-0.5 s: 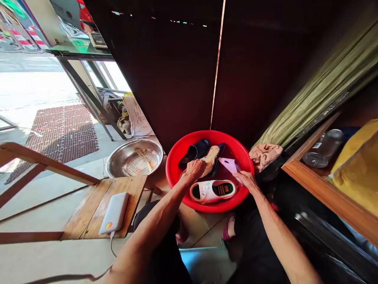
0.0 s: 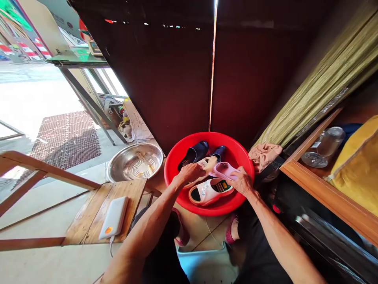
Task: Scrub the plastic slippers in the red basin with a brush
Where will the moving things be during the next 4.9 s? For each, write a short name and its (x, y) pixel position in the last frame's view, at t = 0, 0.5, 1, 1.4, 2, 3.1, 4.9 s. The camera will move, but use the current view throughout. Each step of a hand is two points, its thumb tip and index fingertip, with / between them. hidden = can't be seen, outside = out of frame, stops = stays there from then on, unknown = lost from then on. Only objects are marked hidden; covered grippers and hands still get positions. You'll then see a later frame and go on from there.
wooden scrub brush: (209, 166) (214, 167) (211, 168) (225, 160) (228, 156) (219, 153) (220, 173)
lilac-pink plastic slipper: (226, 171) (226, 176) (227, 173) (230, 167) (234, 158) (230, 165) hidden
left hand: (203, 173)/(202, 172) (206, 179)/(206, 177) (205, 176)/(205, 172) (213, 173)/(214, 167) (214, 173)/(214, 165) (210, 167)/(209, 163) (208, 180)/(209, 181)
right hand: (228, 180)/(230, 174) (234, 187)/(231, 172) (236, 181)/(233, 167) unknown

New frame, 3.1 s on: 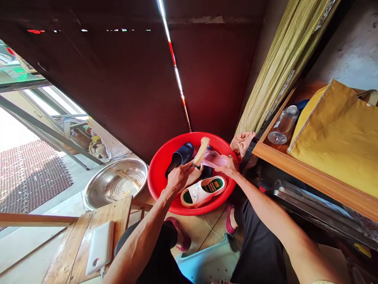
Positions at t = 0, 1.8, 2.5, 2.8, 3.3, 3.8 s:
wooden scrub brush: (200, 152) (204, 171) (192, 167) (199, 164) (204, 164) (203, 175)
lilac-pink plastic slipper: (215, 161) hidden (210, 173) (209, 173) (213, 172) (215, 181)
left hand: (193, 167)/(193, 163) (194, 180)/(196, 181) (184, 176)/(185, 175) (189, 174)/(190, 173) (192, 177)/(194, 174) (192, 189)/(194, 184)

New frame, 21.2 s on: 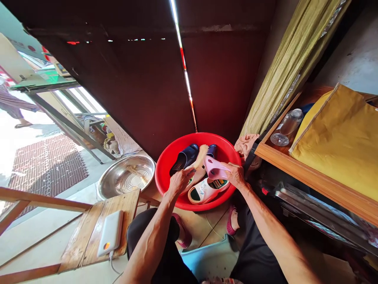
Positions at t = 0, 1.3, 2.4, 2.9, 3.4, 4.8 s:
wooden scrub brush: (200, 158) (216, 165) hidden (220, 174) (213, 171) (206, 163)
lilac-pink plastic slipper: (217, 169) (221, 165) hidden hidden (215, 178) hidden
left hand: (194, 174)/(194, 170) (205, 183)/(207, 176) unknown
right hand: (224, 171)/(218, 165) (227, 166)/(228, 166) unknown

